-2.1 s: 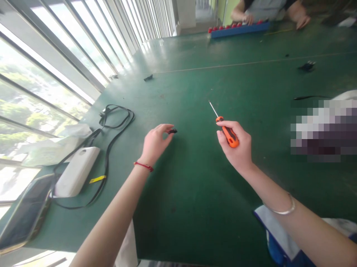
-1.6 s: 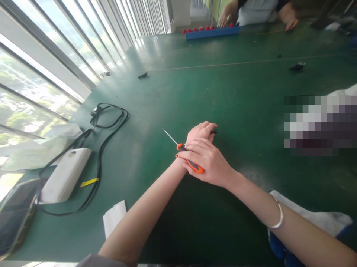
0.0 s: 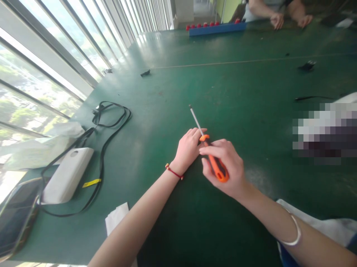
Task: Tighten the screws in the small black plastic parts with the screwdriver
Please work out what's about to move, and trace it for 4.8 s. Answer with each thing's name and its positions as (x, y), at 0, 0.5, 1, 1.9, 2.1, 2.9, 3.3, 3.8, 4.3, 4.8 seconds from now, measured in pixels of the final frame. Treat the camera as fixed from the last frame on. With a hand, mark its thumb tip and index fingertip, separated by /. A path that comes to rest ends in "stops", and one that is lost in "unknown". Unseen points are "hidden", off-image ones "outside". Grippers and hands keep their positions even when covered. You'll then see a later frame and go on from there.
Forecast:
orange and black screwdriver: (211, 152) (252, 137) (245, 144) (248, 144) (251, 145) (247, 143) (246, 143) (245, 140) stops
small black plastic part: (204, 137) (204, 134) (205, 132) (210, 131) (207, 132) (205, 133) stops
left hand: (204, 138)/(207, 132) (204, 137)/(207, 132) (207, 134)/(209, 132) (210, 133)/(213, 130) (208, 134)/(211, 130) stops
right hand: (206, 161)/(201, 156) (245, 132)/(244, 131) (241, 139)/(240, 141) (243, 139)/(243, 142) (247, 139)/(245, 142) (241, 138)/(241, 141) (241, 138)/(241, 142) (237, 139)/(245, 135) stops

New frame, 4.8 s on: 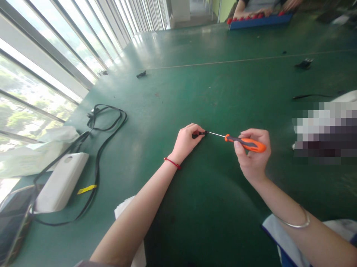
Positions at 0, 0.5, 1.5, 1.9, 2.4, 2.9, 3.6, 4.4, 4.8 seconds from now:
orange and black screwdriver: (239, 142) (238, 147) (236, 149) (237, 149) (239, 144) (238, 150) stops
right hand: (235, 142)/(243, 137) (233, 142)/(242, 135) (227, 145)/(233, 141) (228, 146)/(231, 144) (229, 148)/(242, 137) (227, 147)/(231, 141) (228, 147)/(230, 143) (228, 147)/(233, 141) (230, 147)/(229, 148)

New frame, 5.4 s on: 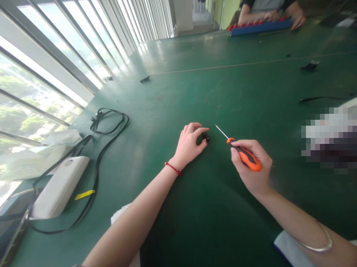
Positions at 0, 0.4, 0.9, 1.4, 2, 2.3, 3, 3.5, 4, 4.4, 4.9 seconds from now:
right hand: (231, 151)/(233, 147) (232, 152)/(233, 154) (233, 153)/(233, 152) (233, 152)/(234, 152) (232, 151)/(238, 145) (232, 152)/(234, 149) (230, 153)/(233, 147) (231, 154)/(235, 148) (232, 155)/(239, 141) (231, 155)/(237, 142) (231, 153)/(233, 148)

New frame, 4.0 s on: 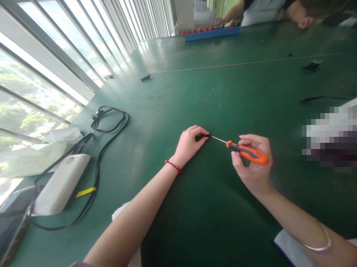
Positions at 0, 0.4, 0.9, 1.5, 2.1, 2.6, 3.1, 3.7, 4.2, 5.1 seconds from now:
right hand: (232, 153)/(240, 140) (232, 153)/(238, 141) (232, 152)/(234, 147) (232, 152)/(239, 139) (232, 152)/(236, 144) (232, 154)/(241, 139) (231, 152)/(234, 144) (232, 150)/(244, 137) (233, 147)/(243, 138) (229, 147)/(237, 142)

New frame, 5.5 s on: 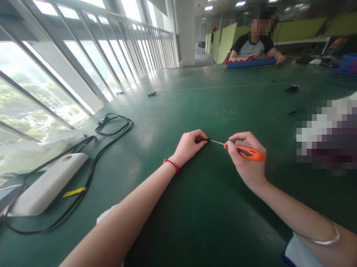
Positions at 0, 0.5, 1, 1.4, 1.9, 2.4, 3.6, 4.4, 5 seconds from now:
orange and black screwdriver: (239, 150) (238, 148) (238, 150) (238, 151) (239, 144) (236, 143) (227, 145) stops
small black plastic part: (202, 139) (203, 140) (203, 140) (202, 140) (201, 139) (201, 139) (210, 144) (204, 143) (153, 120)
left hand: (205, 142)/(207, 141) (206, 143)/(208, 141) (206, 143)/(208, 141) (206, 142)/(208, 141) (203, 140)/(204, 139) (202, 139)/(203, 140) (213, 146)/(215, 145) (205, 145)/(207, 145) (156, 122)/(155, 122)
right hand: (226, 144)/(230, 141) (227, 143)/(232, 139) (225, 146)/(233, 137) (225, 146)/(230, 140) (231, 139)/(232, 141) (228, 139)/(230, 142) (218, 147)/(216, 145) (223, 146)/(219, 144) (221, 147)/(218, 145)

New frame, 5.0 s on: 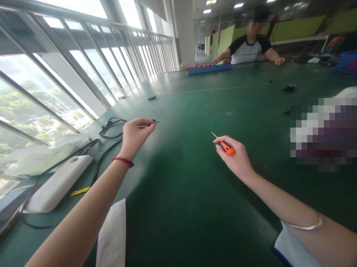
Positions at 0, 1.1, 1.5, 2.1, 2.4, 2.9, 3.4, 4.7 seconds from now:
orange and black screwdriver: (224, 145) (225, 146) (224, 147) (223, 146) (225, 145) (232, 146) stops
small black plastic part: (153, 122) (127, 145) (127, 144) (144, 137) (194, 134) (198, 141) stops
left hand: (156, 125)/(155, 124) (124, 147)/(123, 145) (125, 147)/(124, 146) (144, 140)/(142, 138) (195, 138)/(194, 136) (199, 143)/(201, 142) stops
right hand: (217, 147)/(214, 145) (216, 148)/(214, 146) (217, 148)/(214, 146) (215, 148)/(213, 147) (216, 145)/(214, 144) (222, 144)/(222, 144) (222, 144)/(222, 145) (222, 143)/(225, 140)

